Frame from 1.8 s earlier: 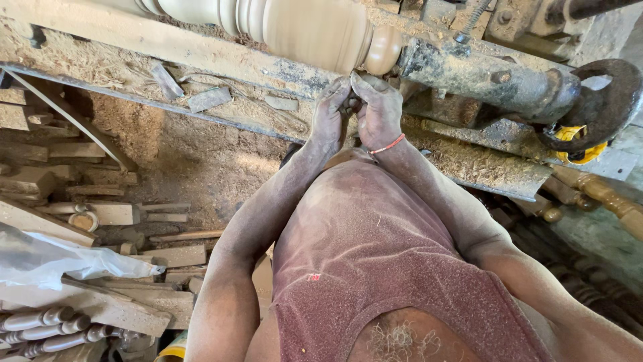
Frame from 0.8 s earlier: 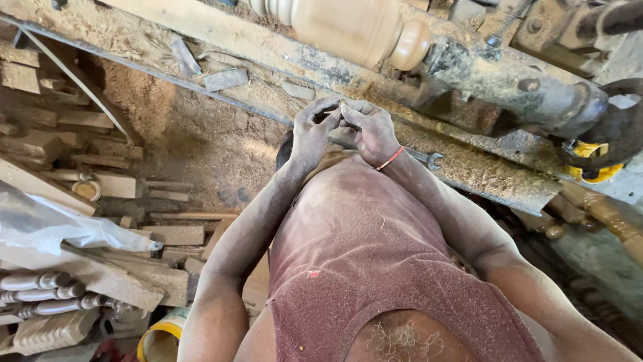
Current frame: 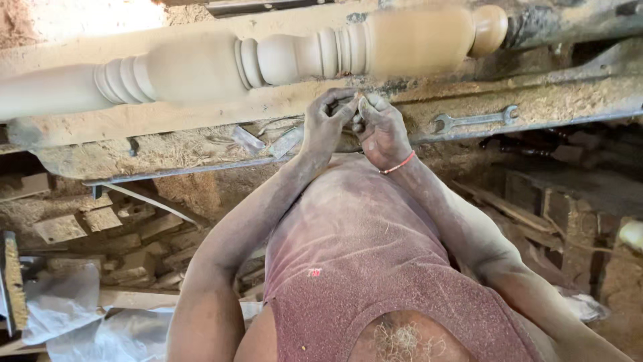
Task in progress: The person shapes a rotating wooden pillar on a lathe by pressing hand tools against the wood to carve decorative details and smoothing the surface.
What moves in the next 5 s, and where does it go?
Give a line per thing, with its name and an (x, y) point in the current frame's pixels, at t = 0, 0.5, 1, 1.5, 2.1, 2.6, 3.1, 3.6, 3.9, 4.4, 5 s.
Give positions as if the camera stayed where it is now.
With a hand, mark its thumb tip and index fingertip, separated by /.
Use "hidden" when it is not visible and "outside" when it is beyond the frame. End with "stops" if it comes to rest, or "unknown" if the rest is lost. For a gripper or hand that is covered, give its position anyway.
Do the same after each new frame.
small folded piece of sandpaper: (360, 98) (353, 89) (354, 86) (354, 87) (349, 86) (348, 85) stops
left hand: (357, 103)/(358, 94) (344, 92)/(349, 89) (347, 85)/(351, 88) (345, 85)/(350, 82) (342, 83)/(346, 81) (339, 83)/(343, 80) (336, 83)/(339, 86) (331, 86)/(338, 86) (332, 86)/(339, 83) (333, 86)/(339, 85) (332, 88)/(337, 90)
right hand: (365, 105)/(360, 101) (355, 97)/(353, 87) (356, 92)/(351, 85) (355, 92)/(355, 88) (352, 92)/(353, 88) (351, 91)/(351, 86) (349, 90)/(348, 86) stops

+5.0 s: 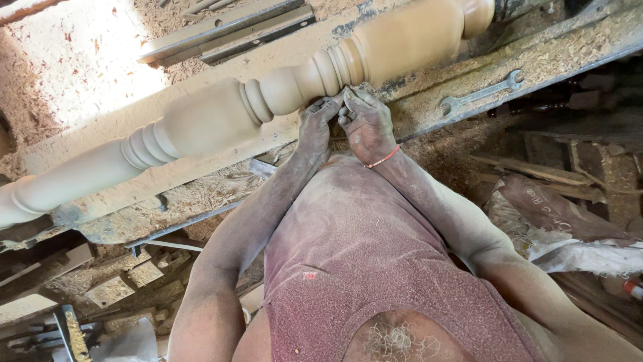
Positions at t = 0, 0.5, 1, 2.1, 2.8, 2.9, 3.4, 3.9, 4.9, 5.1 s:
small folded piece of sandpaper: (346, 90) (341, 92) (340, 91) (339, 91) (336, 91) (336, 91) (334, 94) (331, 95) stops
left hand: (336, 98)/(342, 99) (332, 99)/(337, 94) (333, 97)/(336, 93) (331, 97)/(333, 92) (329, 96)/(335, 96) (329, 97)/(335, 97) (326, 99)/(329, 93) (324, 99)/(328, 91) (322, 100)/(324, 90) (321, 98)/(323, 88)
right hand: (352, 95)/(348, 89) (350, 98)/(342, 91) (349, 97)/(343, 89) (346, 96)/(343, 91) (344, 95)/(340, 89) (344, 95)/(340, 87) (342, 96)/(337, 92) (340, 97)/(335, 94) stops

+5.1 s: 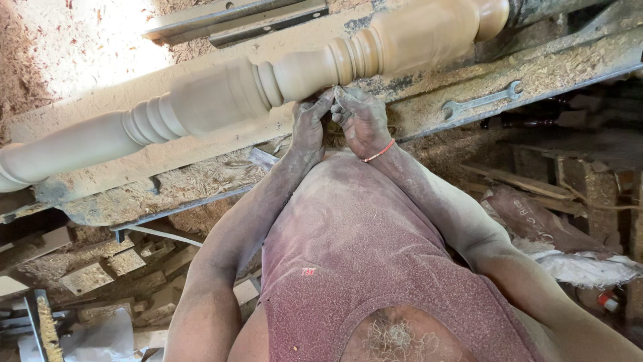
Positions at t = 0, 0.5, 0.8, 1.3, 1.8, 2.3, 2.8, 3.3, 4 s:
small folded piece of sandpaper: (336, 90) (333, 91) (330, 92) (320, 94) (308, 100) (299, 104) (288, 106) (277, 106) (281, 101)
left hand: (329, 94)/(332, 84) (327, 92)/(333, 90) (324, 95)/(329, 88) (313, 95)/(320, 92) (301, 100)/(304, 95) (289, 106)/(288, 99) (280, 109)/(283, 102) (270, 109)/(279, 104) (275, 107)/(277, 103)
right hand: (344, 95)/(339, 89) (339, 95)/(336, 91) (336, 96)/(334, 93) (327, 98)/(325, 93) (315, 102)/(313, 100) (304, 103)/(302, 102) (293, 105)/(293, 107) (283, 107)/(281, 104) (288, 104)/(284, 100)

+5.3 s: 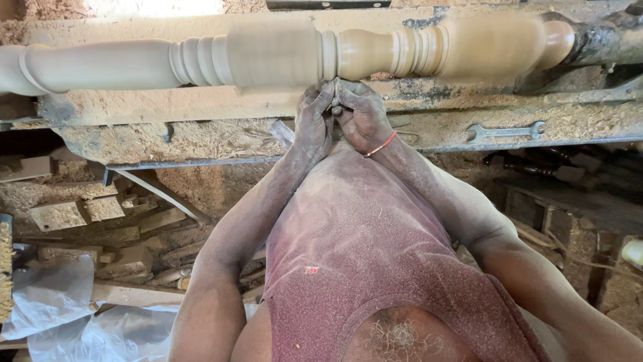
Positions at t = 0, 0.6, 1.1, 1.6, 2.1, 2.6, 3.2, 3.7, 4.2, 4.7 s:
small folded piece of sandpaper: (337, 82) (333, 79) (326, 77) (325, 77) (324, 78) (324, 78) (329, 77) (332, 77) (337, 86) (346, 82)
left hand: (329, 85)/(334, 87) (325, 81)/(331, 83) (317, 80)/(323, 82) (314, 84)/(322, 81) (315, 85)/(322, 82) (317, 86)/(323, 82) (322, 84)/(329, 82) (327, 84)/(333, 80) (334, 92)/(332, 82) (343, 93)/(337, 81)
right hand: (342, 89)/(335, 83) (339, 84)/(334, 82) (330, 82)/(326, 80) (327, 86)/(324, 82) (328, 82)/(325, 84) (328, 85)/(325, 84) (332, 82)/(329, 83) (338, 83)/(335, 82) (347, 89)/(342, 86) (358, 85)/(350, 81)

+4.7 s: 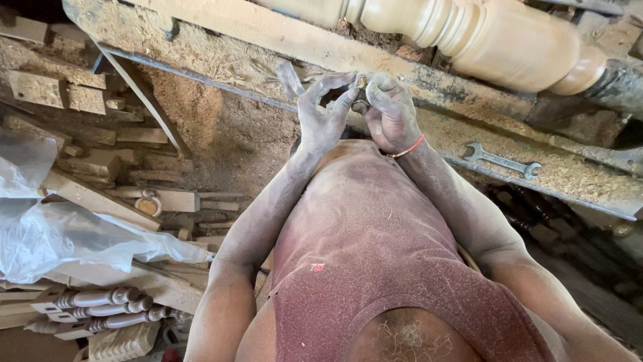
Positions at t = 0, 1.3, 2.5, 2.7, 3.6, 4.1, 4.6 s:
small folded piece of sandpaper: (361, 81) (332, 81) (322, 60) (324, 56) (326, 50) stops
left hand: (354, 92)/(352, 77) (323, 84)/(324, 75) (316, 63)/(320, 63) (317, 58)/(319, 59) (317, 56)/(325, 57) stops
right hand: (371, 89)/(365, 83) (337, 89)/(336, 79) (328, 66)/(328, 58) (326, 63)/(326, 55) (328, 54)/(325, 55) stops

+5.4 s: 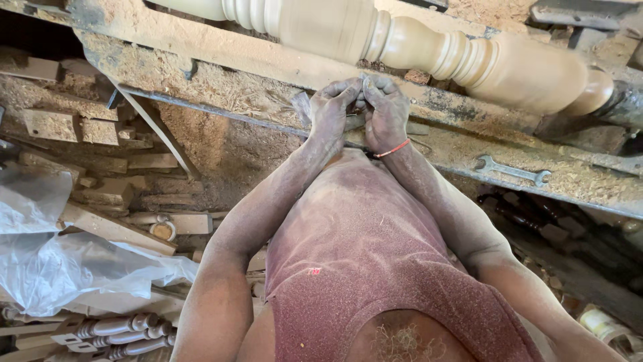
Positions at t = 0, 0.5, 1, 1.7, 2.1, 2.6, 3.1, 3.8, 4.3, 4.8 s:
small folded piece of sandpaper: (364, 78) (341, 99) (276, 87) (227, 61) (230, 58) (230, 57) (223, 54) (223, 51) (221, 51) (215, 49)
left hand: (356, 83)/(360, 84) (334, 103)/(334, 99) (268, 93)/(269, 84) (222, 57)/(227, 52) (220, 58)/(227, 50) (218, 52)/(220, 42) (214, 50)/(217, 42) (214, 48)/(219, 40) (211, 51)/(216, 48) (203, 45)/(209, 37)
right hand: (369, 82)/(366, 81) (345, 101)/(342, 99) (280, 93)/(277, 90) (229, 65)/(227, 56) (226, 65)/(224, 53) (231, 67)/(231, 59) (225, 65)/(225, 54) (226, 64)/(227, 53) (225, 60)/(223, 53) (219, 59)/(219, 52)

